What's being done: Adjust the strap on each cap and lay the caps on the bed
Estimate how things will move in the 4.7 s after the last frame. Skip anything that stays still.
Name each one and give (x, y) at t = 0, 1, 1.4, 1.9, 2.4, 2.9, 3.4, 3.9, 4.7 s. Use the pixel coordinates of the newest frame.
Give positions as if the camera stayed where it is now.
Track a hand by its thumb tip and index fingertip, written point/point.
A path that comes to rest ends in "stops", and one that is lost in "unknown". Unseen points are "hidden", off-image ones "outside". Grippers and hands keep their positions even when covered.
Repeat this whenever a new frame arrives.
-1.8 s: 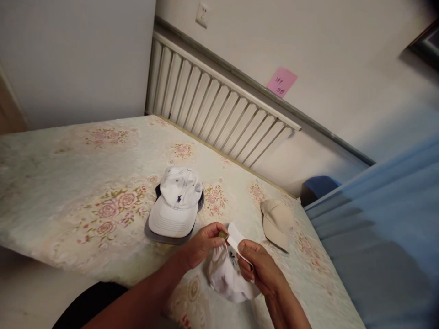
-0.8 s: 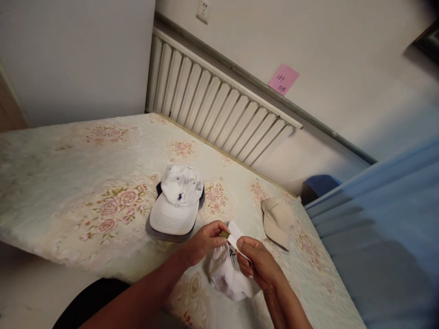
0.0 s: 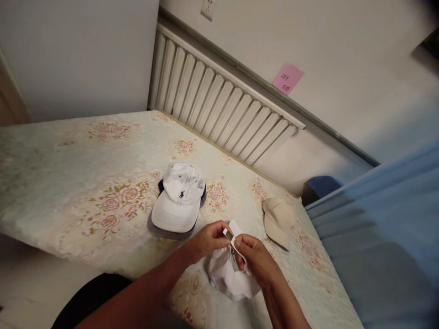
white cap with CK logo: (230, 271) (233, 272) (233, 271) (234, 270) (233, 270) (232, 276) (232, 281) (224, 277) (224, 279)
left hand: (233, 243)/(231, 236) (232, 247)/(231, 238) (232, 248)/(232, 239) (223, 226)/(234, 238) (228, 242)/(231, 243) (227, 244)/(229, 247) (227, 253)/(229, 254) (227, 254)/(229, 251) (227, 249)/(230, 254)
right hand: (235, 239)/(238, 254) (234, 244)/(236, 255) (234, 243)/(239, 257) (239, 245)/(242, 258) (247, 262)/(242, 262) (247, 258)/(241, 258) (240, 262)/(237, 264) (225, 269)/(224, 260) (225, 269)/(223, 260)

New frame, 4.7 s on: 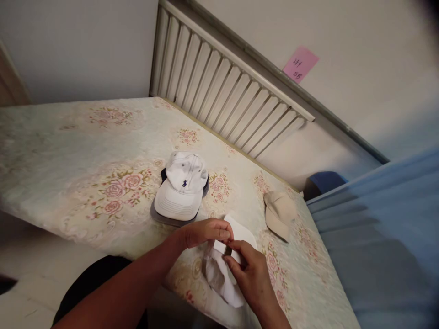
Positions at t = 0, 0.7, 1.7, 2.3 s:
white cap with CK logo: (226, 266) (228, 267) (234, 262) (270, 267)
left hand: (230, 238)/(232, 243) (229, 254)/(231, 246) (224, 243)/(228, 240) (218, 226)/(229, 231)
right hand: (227, 257)/(225, 248) (236, 264)/(232, 251) (262, 273)/(261, 279) (310, 234)/(307, 233)

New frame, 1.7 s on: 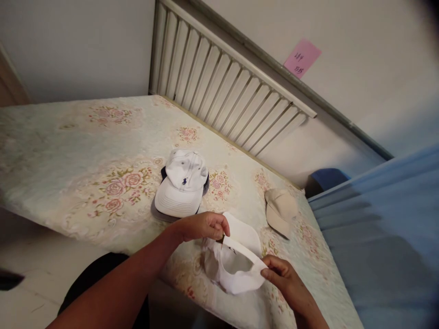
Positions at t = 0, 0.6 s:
white cap with CK logo: (234, 259) (269, 264)
left hand: (224, 240)/(228, 237) (218, 223)/(229, 228)
right hand: (262, 269)/(261, 275) (310, 231)/(307, 229)

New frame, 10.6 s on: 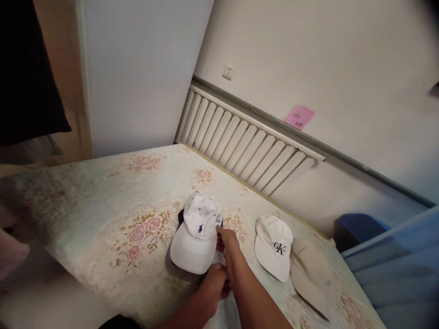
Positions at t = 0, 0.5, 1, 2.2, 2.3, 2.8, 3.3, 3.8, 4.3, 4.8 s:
white cap with polo player logo: (197, 232) (214, 246) (241, 268) outside outside hidden outside outside outside outside

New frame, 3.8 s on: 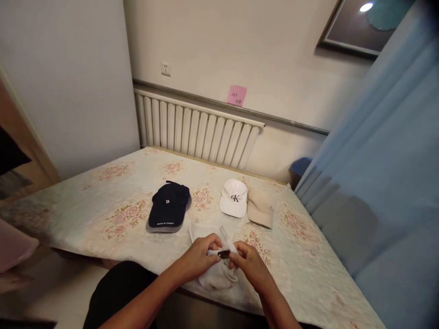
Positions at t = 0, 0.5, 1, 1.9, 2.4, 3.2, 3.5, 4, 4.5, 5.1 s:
white cap with polo player logo: (217, 270) (211, 259) (205, 247) (206, 254) (209, 252) (193, 263) (191, 264) (192, 265) (192, 265) (196, 260)
left hand: (218, 257)/(221, 251) (220, 260)/(220, 259) (214, 260)/(217, 261) (200, 258)/(205, 253) (192, 250)/(193, 242) (184, 265)/(189, 256) (183, 267)/(189, 258) (182, 267)/(188, 261) (182, 269)/(187, 262) (183, 267)/(187, 257)
right hand: (231, 254)/(230, 256) (224, 253)/(227, 261) (223, 249)/(222, 259) (226, 243)/(222, 247) (244, 231)/(243, 233) (195, 245)/(197, 251) (194, 246)/(198, 252) (193, 248)/(196, 253) (193, 248)/(195, 253) (210, 237)/(212, 242)

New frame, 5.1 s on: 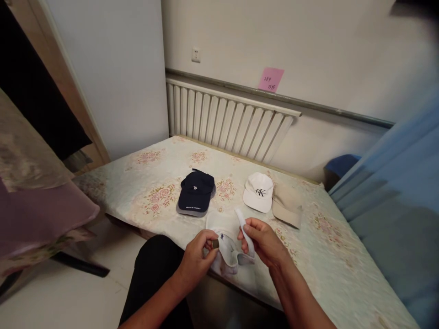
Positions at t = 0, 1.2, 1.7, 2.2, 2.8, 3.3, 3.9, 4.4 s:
left hand: (213, 249)/(218, 240) (221, 248)/(222, 240) (222, 249)/(223, 242) (223, 250)/(224, 243) (223, 252)/(226, 244) (222, 253)/(225, 245) (221, 256)/(224, 243) (221, 270)/(231, 255)
right hand: (243, 226)/(244, 231) (234, 242)/(236, 248) (234, 243)/(236, 250) (232, 243)/(234, 250) (232, 249)/(234, 253) (235, 251)/(236, 255) (232, 250)/(231, 252) (233, 252)/(233, 253)

